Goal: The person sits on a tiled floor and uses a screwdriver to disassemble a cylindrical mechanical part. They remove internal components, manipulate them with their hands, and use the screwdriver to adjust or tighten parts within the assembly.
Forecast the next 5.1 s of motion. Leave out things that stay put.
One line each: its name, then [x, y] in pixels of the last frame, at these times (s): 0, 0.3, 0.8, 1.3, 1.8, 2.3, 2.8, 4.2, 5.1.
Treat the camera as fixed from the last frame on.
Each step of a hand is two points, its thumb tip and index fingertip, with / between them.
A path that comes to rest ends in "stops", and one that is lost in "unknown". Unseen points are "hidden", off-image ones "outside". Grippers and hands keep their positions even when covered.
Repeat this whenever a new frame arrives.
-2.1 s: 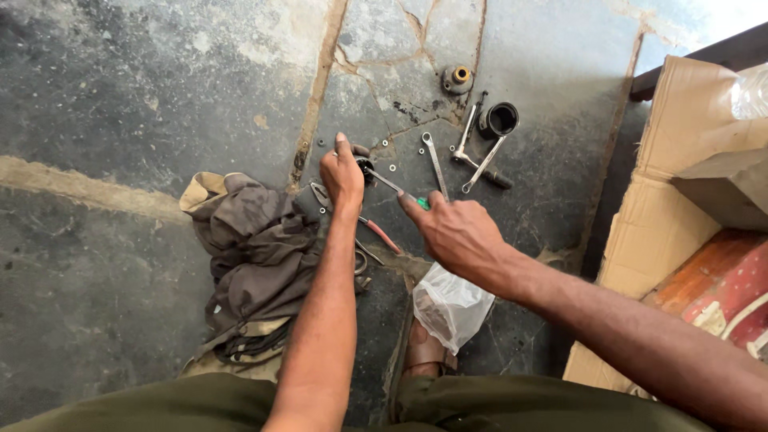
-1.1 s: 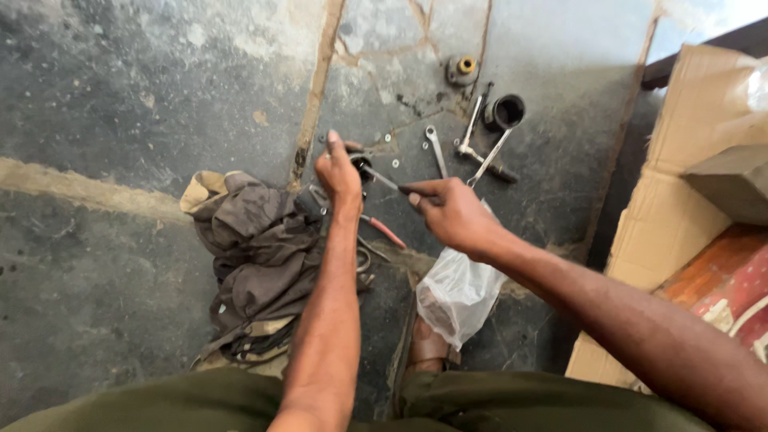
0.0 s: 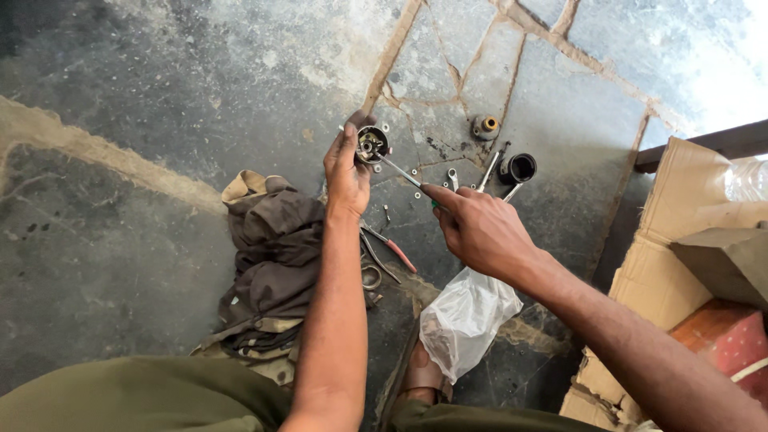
green-handled screwdriver: [424, 188] [404, 199] [412, 182] [405, 195] [387, 213] [382, 217] [395, 203] [405, 206] [453, 201]
cylindrical metal motor housing assembly: [370, 144] [349, 149] [365, 155] [357, 151] [337, 150] [336, 148] [342, 145] [346, 155] [393, 173]
left hand: [347, 123]/[364, 112] [308, 126]/[346, 123] [326, 121]/[373, 129] [324, 122]/[351, 123] [288, 135]/[327, 129] [281, 137]/[322, 126] [299, 128]/[331, 126] [316, 135]/[340, 131] [379, 162]/[374, 150]
right hand: [442, 211]/[427, 186] [424, 225]/[407, 196] [432, 205]/[413, 174] [425, 217]/[409, 190] [411, 249]/[398, 210] [407, 264]/[390, 213] [423, 233]/[398, 200] [427, 232]/[417, 208] [472, 224]/[457, 200]

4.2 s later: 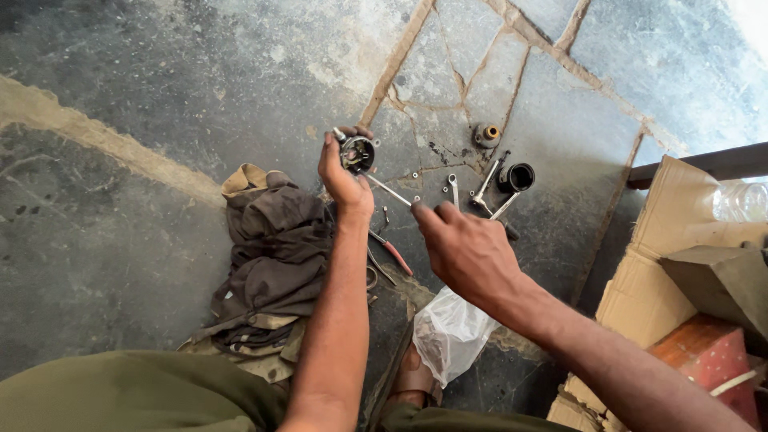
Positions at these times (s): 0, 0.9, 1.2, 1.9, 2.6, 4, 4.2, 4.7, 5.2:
green-handled screwdriver: [413, 208] [458, 206] [455, 202] [455, 207] [465, 169] [450, 135] [452, 137] [451, 117] [450, 139]
cylindrical metal motor housing assembly: [355, 154] [399, 174] [392, 177] [402, 179] [413, 155] [404, 129] [405, 128] [406, 118] [404, 125]
left hand: [326, 132]/[350, 129] [385, 163]/[380, 151] [400, 192]/[393, 148] [415, 188]/[405, 163] [423, 165]/[416, 140] [418, 141]/[402, 115] [422, 138]/[402, 114] [423, 123]/[405, 105] [424, 130]/[401, 112]
right hand: [434, 234]/[424, 210] [476, 229]/[461, 205] [474, 223]/[459, 204] [464, 224]/[454, 205] [485, 188]/[467, 168] [477, 147]/[455, 134] [486, 150]/[454, 138] [454, 113]/[451, 107] [472, 153]/[458, 134]

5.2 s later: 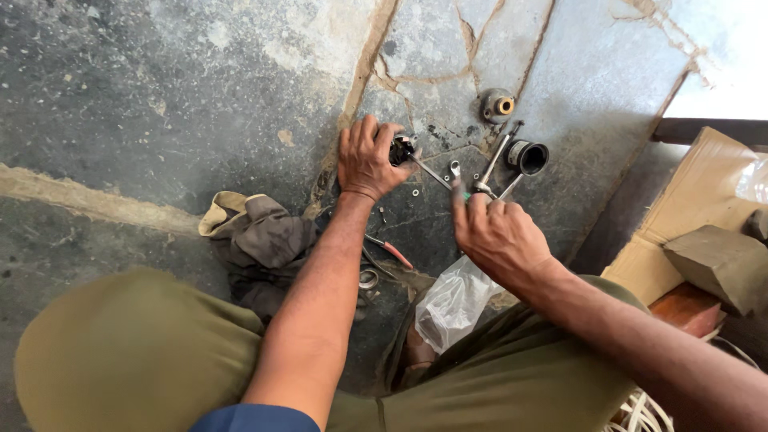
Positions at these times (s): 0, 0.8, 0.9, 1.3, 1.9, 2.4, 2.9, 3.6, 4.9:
right hand: [481, 214]/[464, 183] [474, 200]/[475, 185] [478, 209]/[471, 190] [460, 198]/[451, 178] [489, 204]/[465, 173] [452, 189]/[459, 180] [478, 213]/[456, 181] [479, 214]/[469, 186] [469, 204]/[460, 178]

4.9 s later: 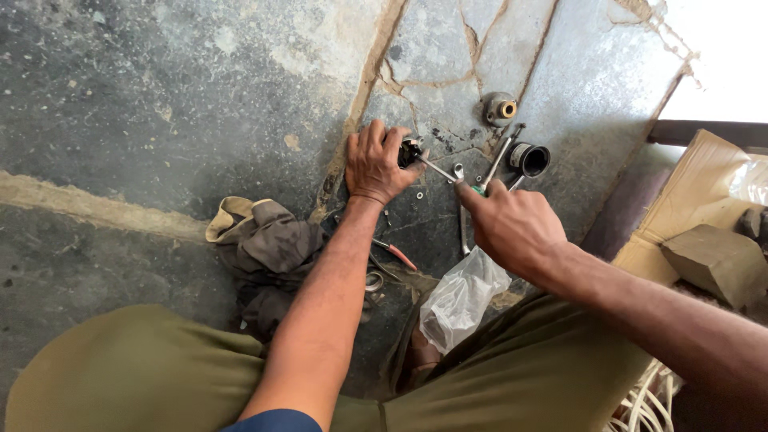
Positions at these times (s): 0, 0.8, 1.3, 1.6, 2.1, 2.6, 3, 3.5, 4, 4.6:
right hand: [480, 209]/[470, 183] [491, 205]/[467, 177] [457, 213]/[466, 194] [488, 213]/[466, 182] [471, 189]/[462, 183] [487, 217]/[465, 187] [469, 191]/[463, 180] [493, 216]/[467, 189] [482, 197]/[463, 178] [498, 213]/[472, 183]

